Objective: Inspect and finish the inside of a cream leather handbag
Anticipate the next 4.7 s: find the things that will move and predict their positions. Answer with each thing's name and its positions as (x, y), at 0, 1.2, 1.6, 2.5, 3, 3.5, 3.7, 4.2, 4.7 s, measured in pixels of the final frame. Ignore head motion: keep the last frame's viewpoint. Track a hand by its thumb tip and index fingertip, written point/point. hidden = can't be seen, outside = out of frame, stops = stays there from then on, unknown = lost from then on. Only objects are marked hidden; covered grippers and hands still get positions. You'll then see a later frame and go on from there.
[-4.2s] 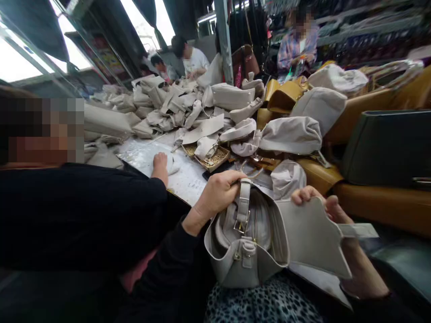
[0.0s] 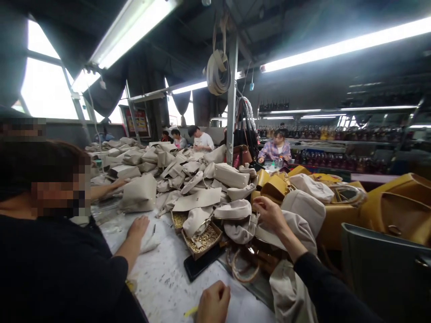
cream leather handbag shell with flap: (232, 177) (249, 173) (254, 321) outside outside stops
cream zippered inner pouch: (291, 293) (291, 293) (291, 293) (291, 293) outside (322, 307) (315, 304) (279, 277) (268, 286)
left hand: (228, 288)/(228, 303) (229, 277)/(226, 292) (211, 278)/(220, 269) unknown
right hand: (256, 205)/(253, 203) (279, 162)/(274, 158) outside outside outside/(330, 322) outside/(361, 318) outside outside/(331, 311) outside/(298, 320)

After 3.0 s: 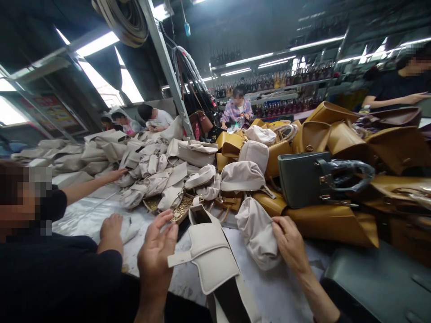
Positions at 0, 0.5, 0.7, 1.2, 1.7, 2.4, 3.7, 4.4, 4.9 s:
cream leather handbag shell with flap: (217, 267) (217, 267) (217, 267) (217, 267) (217, 267) (217, 267) hidden hidden (226, 293)
cream zippered inner pouch: (258, 231) (246, 218) (240, 219) (221, 213) (216, 222) (233, 211) (250, 200) (241, 225) (232, 248)
left hand: (177, 224)/(174, 215) (221, 224)/(214, 195) (211, 210)/(210, 198) (188, 206)/(186, 199) (187, 195)/(187, 186) (170, 235)/(175, 231) unknown
right hand: (273, 223)/(270, 222) (273, 222)/(268, 213) (262, 264)/(244, 257) (262, 230)/(248, 218) (255, 239)/(231, 233) (263, 212)/(264, 199) (273, 212)/(277, 208) unknown

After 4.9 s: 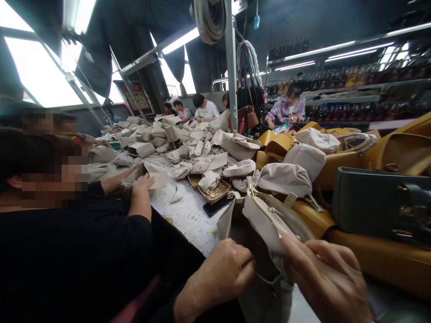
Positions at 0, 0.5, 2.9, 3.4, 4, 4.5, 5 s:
cream leather handbag shell with flap: (256, 269) (249, 279) (273, 259) (273, 266) (256, 254) (264, 261) (273, 262)
cream zippered inner pouch: (277, 231) (253, 238) hidden hidden (333, 249) (278, 259) (282, 269)
left hand: (252, 265)/(252, 277) (227, 228)/(229, 227) (297, 234)/(288, 234) (252, 237)/(244, 253) (256, 256)/(248, 268) (241, 253)/(246, 245) (255, 204)/(256, 202)
right hand: (295, 255)/(280, 239) (272, 259)/(260, 247) unknown

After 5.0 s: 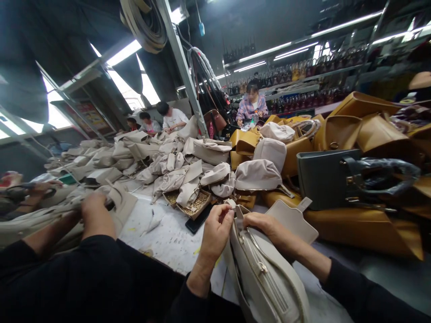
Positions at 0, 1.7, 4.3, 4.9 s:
cream leather handbag shell with flap: (259, 269) (248, 252) hidden (250, 275)
cream zippered inner pouch: (268, 274) (236, 260) hidden (243, 277)
left hand: (232, 213)/(233, 209) (225, 224)/(229, 221) unknown
right hand: (248, 231)/(246, 236) (204, 200)/(208, 198) (142, 294)/(160, 292) (239, 223)/(241, 224)

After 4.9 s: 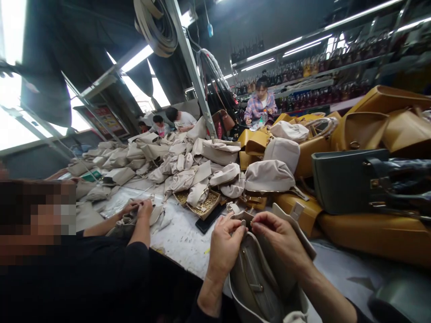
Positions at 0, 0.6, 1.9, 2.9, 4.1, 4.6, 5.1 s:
cream leather handbag shell with flap: (264, 278) (263, 282) (255, 264) (268, 288) (262, 287) (262, 287) (264, 281)
cream zippered inner pouch: (256, 280) (256, 282) (254, 272) (262, 289) (255, 285) (256, 284) (260, 283)
left hand: (242, 226)/(248, 227) (244, 225)/(250, 227) (241, 232)/(252, 235) (244, 232)/(252, 232) (240, 237)/(246, 238) (229, 226)/(231, 218) (228, 220)/(234, 210)
right hand: (251, 225)/(253, 225) (246, 224)/(247, 224) (246, 230)/(248, 231) (249, 229)/(251, 226) (242, 238)/(243, 233) (242, 232)/(243, 231) (245, 234)/(244, 237)

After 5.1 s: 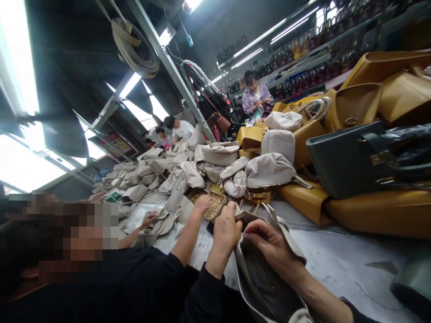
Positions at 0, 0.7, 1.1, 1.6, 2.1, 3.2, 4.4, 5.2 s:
cream leather handbag shell with flap: (268, 278) (274, 278) (272, 277) (266, 281) (265, 286) (262, 283) (266, 288) (272, 284)
cream zippered inner pouch: (264, 280) (267, 262) (263, 259) (259, 268) (260, 273) (258, 273) (259, 277) (264, 272)
left hand: (233, 221)/(237, 210) (242, 214)/(246, 210) (239, 215)/(240, 214) (238, 219)/(239, 218) (238, 219)/(239, 219) (236, 223)/(237, 222) (233, 222)/(237, 222) (234, 225)/(233, 219)
right hand: (245, 233)/(245, 237) (258, 220)/(256, 222) (252, 221)/(247, 225) (246, 227)/(243, 230) (245, 227)/(242, 229) (242, 226)/(241, 230) (242, 224)/(238, 227) (241, 221)/(238, 219)

